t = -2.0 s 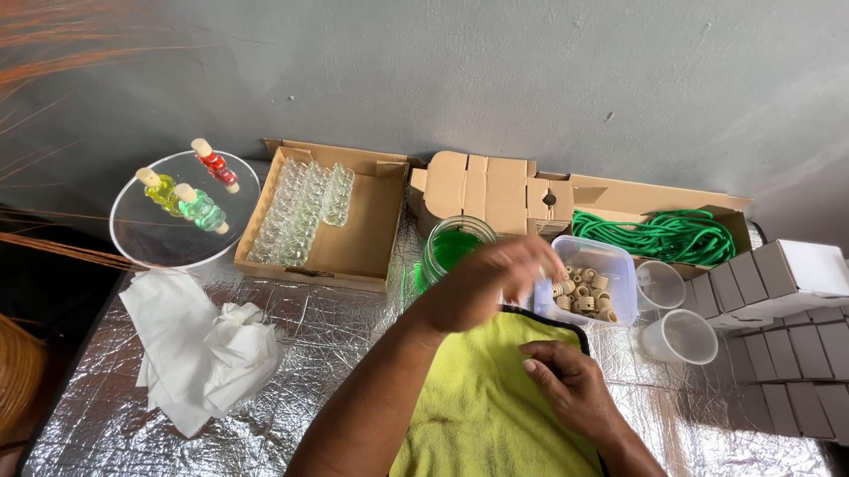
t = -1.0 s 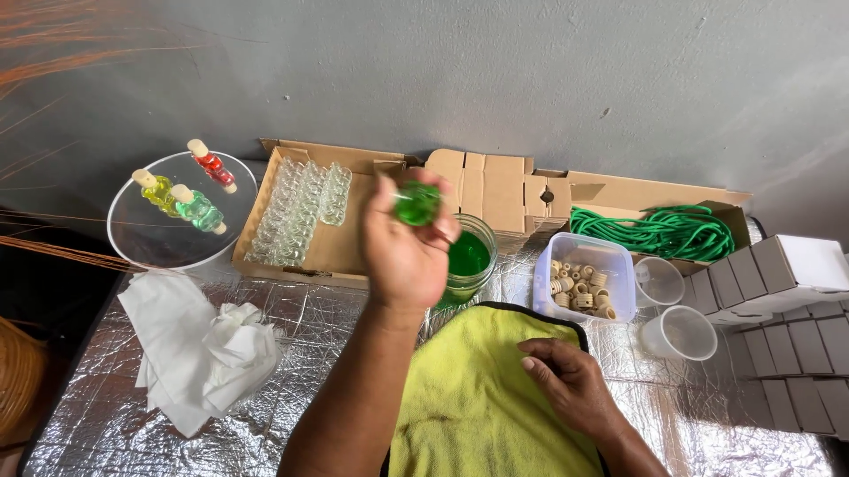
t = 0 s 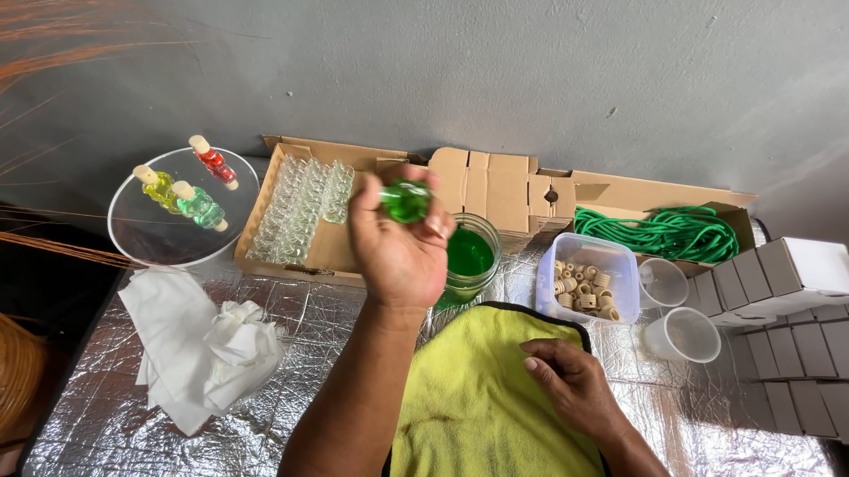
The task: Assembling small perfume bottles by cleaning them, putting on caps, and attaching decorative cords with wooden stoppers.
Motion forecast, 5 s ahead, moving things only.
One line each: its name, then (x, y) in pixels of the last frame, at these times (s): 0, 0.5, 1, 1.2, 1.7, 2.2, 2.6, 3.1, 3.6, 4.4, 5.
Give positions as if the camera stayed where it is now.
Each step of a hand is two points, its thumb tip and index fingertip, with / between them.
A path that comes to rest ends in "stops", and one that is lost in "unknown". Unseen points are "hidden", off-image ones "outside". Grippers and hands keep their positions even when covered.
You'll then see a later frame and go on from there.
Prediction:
small glass bottle of green perfume: (406, 200) (509, 275) (528, 318) (536, 335) (468, 245) (442, 224) (409, 242) (367, 265) (532, 379) (511, 326) hidden
left hand: (372, 180)/(413, 175) (517, 256)/(542, 273) (539, 312)/(548, 335) (569, 362)/(572, 371) (463, 221)/(490, 244) (405, 198)/(441, 194) (536, 466)/outside (322, 250)/(368, 243) (531, 375)/(544, 384) (527, 336)/(520, 317) (519, 321)/(527, 294)
right hand: (529, 362)/(521, 348) (528, 363)/(521, 350) (528, 363)/(520, 348) (531, 365)/(530, 375) (528, 362)/(521, 348) (527, 365)/(518, 351) (527, 367)/(519, 352) (528, 368)/(519, 353) (531, 367)/(521, 356) (598, 359)/(587, 343) (649, 296)/(645, 279)

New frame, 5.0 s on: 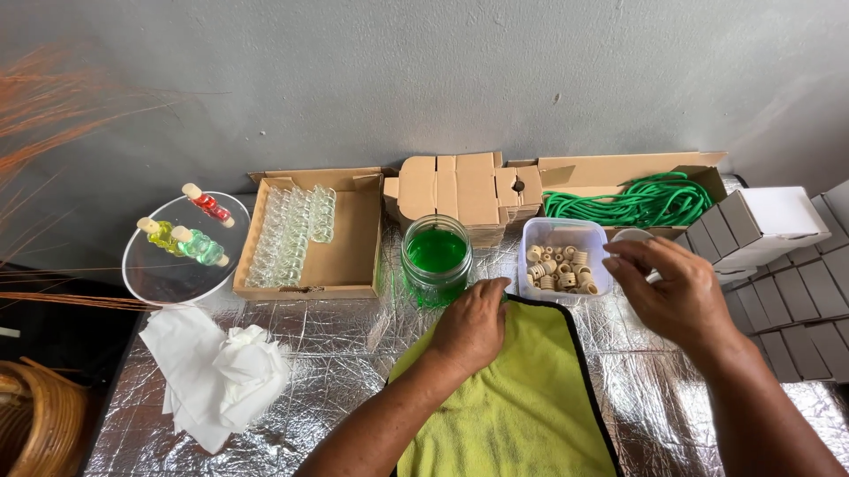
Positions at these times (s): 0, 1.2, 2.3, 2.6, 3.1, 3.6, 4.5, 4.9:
wooden bottle cap: hidden hidden (571, 236) (568, 219) (509, 308) (520, 345) (503, 278) (507, 276)
short green cord: hidden hidden (608, 142) (601, 164) (534, 339) (540, 339) (527, 332) (521, 329)
left hand: (501, 307)/(506, 281) (561, 267)/(559, 268) (575, 249)/(560, 241) (563, 232)/(573, 219) (502, 316)/(510, 307) (517, 355)/(520, 339) (483, 269)/(520, 288) (503, 282)/(505, 277)
right hand: (613, 264)/(608, 249) (591, 202)/(581, 193) (612, 148)/(613, 137) (603, 168)/(602, 165) (533, 351)/(531, 332) (548, 293)/(533, 295) (554, 340)/(562, 323) (535, 297)/(538, 292)

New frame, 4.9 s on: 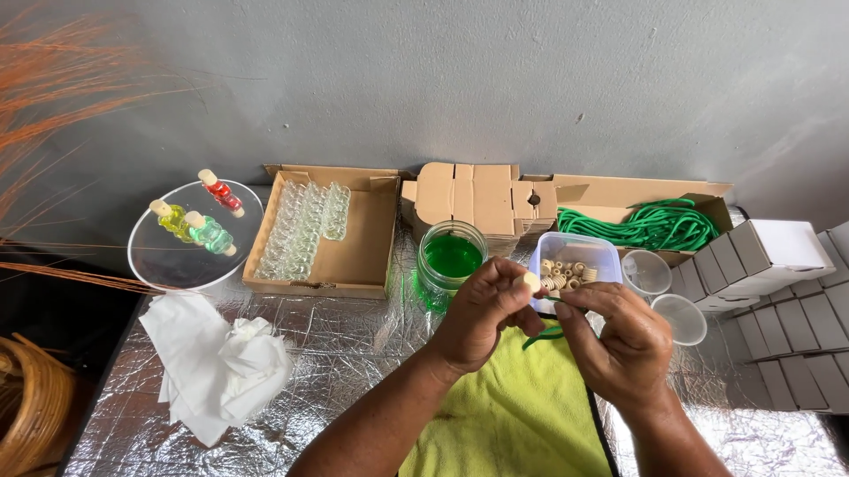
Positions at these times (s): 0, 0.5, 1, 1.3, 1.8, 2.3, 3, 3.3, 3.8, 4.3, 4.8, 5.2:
wooden bottle cap: (529, 282) (532, 293) (531, 291) (534, 292) (549, 256) (574, 234) (556, 251) (536, 259) (538, 265) (548, 272) stops
short green cord: (544, 335) (541, 339) (543, 345) (546, 349) (554, 347) (566, 335) (568, 333) (559, 330) (553, 330) stops
left hand: (526, 288)/(527, 284) (544, 310)/(531, 292) (541, 310)/(537, 283) (537, 304)/(536, 286) (543, 266)/(550, 245) (562, 243)/(570, 231) (562, 265)/(567, 239) (534, 270)/(548, 242) (529, 272)/(555, 249) (532, 271)/(549, 249) (541, 284)/(554, 257) (543, 289)/(550, 264)
right hand: (559, 304)/(563, 300) (561, 301)/(559, 298) (560, 303)/(561, 300) (561, 313)/(557, 308) (566, 280)/(564, 278) (590, 261)/(588, 258) (596, 270)/(596, 266) (574, 268)/(574, 265) (567, 266)/(567, 266) (560, 273)/(559, 272) (557, 277)/(558, 275) (562, 281)/(560, 282)

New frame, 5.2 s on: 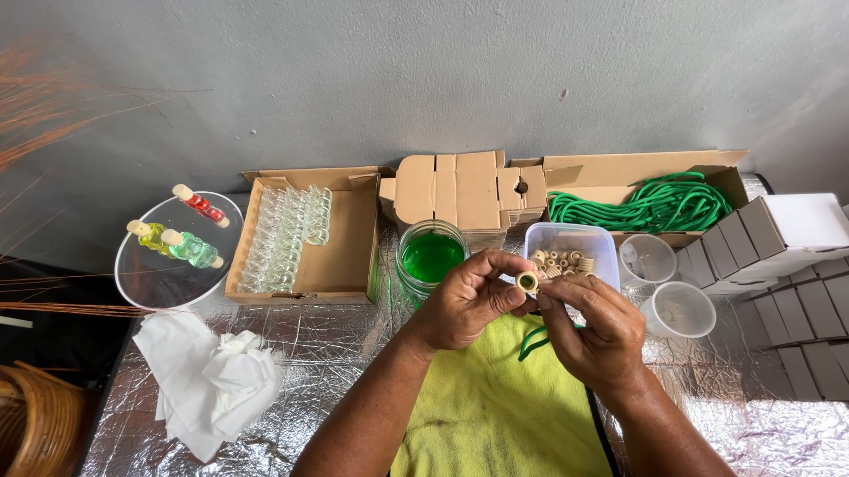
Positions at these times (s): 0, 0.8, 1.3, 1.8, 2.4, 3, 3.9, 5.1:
left hand: (522, 297)/(531, 268) (526, 293)/(537, 269) (525, 293)/(537, 267) (528, 294)/(538, 268) (528, 293)/(538, 266) (530, 299)/(537, 269) (542, 297)/(537, 268) (524, 283)/(530, 285)
right hand: (542, 289)/(538, 290) (549, 291)/(555, 288) (545, 294)/(554, 289) (550, 294)/(561, 290) (547, 293)/(560, 292) (550, 290)/(559, 295) (552, 290)/(552, 268) (543, 295)/(541, 272)

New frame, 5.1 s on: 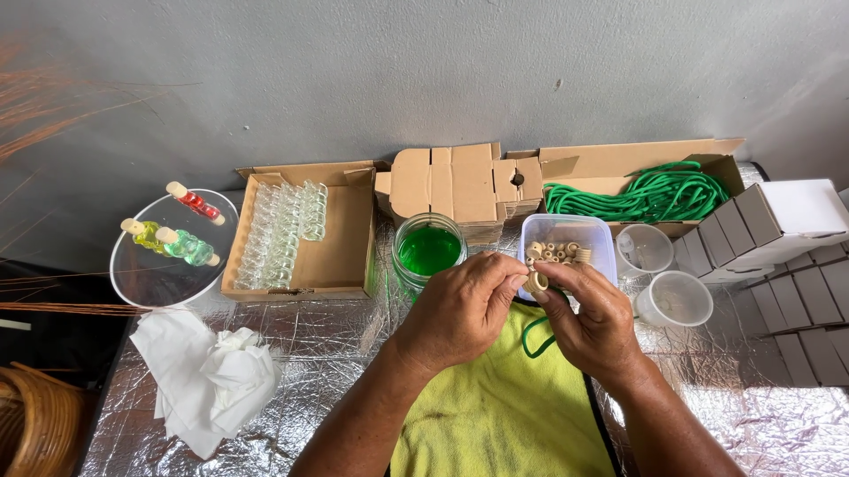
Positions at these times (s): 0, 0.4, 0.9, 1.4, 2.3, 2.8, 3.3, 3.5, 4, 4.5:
wooden bottle cap: (536, 282) (536, 283) (534, 285) (533, 283) (539, 283) (537, 283) (538, 281) (542, 280) (555, 274) (551, 279)
left hand: (520, 275)/(526, 277) (520, 284)/(520, 280) (518, 286)/(517, 281) (517, 285)/(515, 283) (521, 280)/(516, 276) (519, 278)/(513, 285) (511, 273)/(503, 284) (507, 269)/(497, 280) (522, 287)/(508, 260) (534, 270)/(538, 261)
right hand: (539, 287)/(537, 264) (540, 288)/(536, 266) (535, 292)/(533, 266) (536, 291)/(530, 263) (534, 287)/(533, 266) (535, 292)/(532, 265) (536, 291)/(534, 264) (539, 287)/(537, 260) (548, 287)/(550, 253) (544, 292)/(548, 257)

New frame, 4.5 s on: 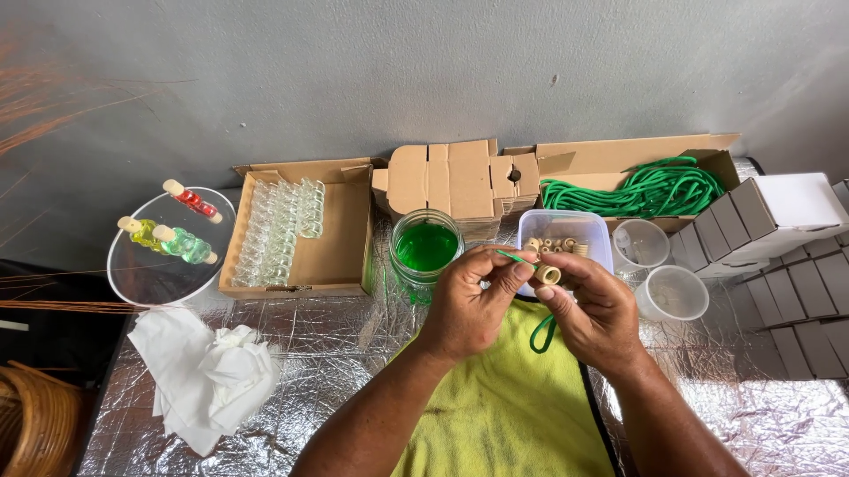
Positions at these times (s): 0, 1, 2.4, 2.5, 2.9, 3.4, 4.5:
wooden bottle cap: (548, 274) (565, 254) (579, 258) (567, 264) (526, 284) (470, 254) hidden
short green cord: (543, 329) (495, 235) (541, 279) (538, 280) (520, 321) (499, 268) (514, 333)
left hand: (531, 265)/(535, 256) (406, 211)/(417, 212) (439, 341)/(486, 306) (502, 310)/(499, 258) (526, 300)/(531, 248) (475, 274)/(476, 244) (488, 388)/(473, 339)
right hand: (541, 287)/(545, 252) (561, 266)/(561, 236) (585, 265)/(575, 234) (571, 275)/(564, 242) (530, 297)/(521, 249) (498, 341)/(487, 278) (553, 336)/(534, 319)

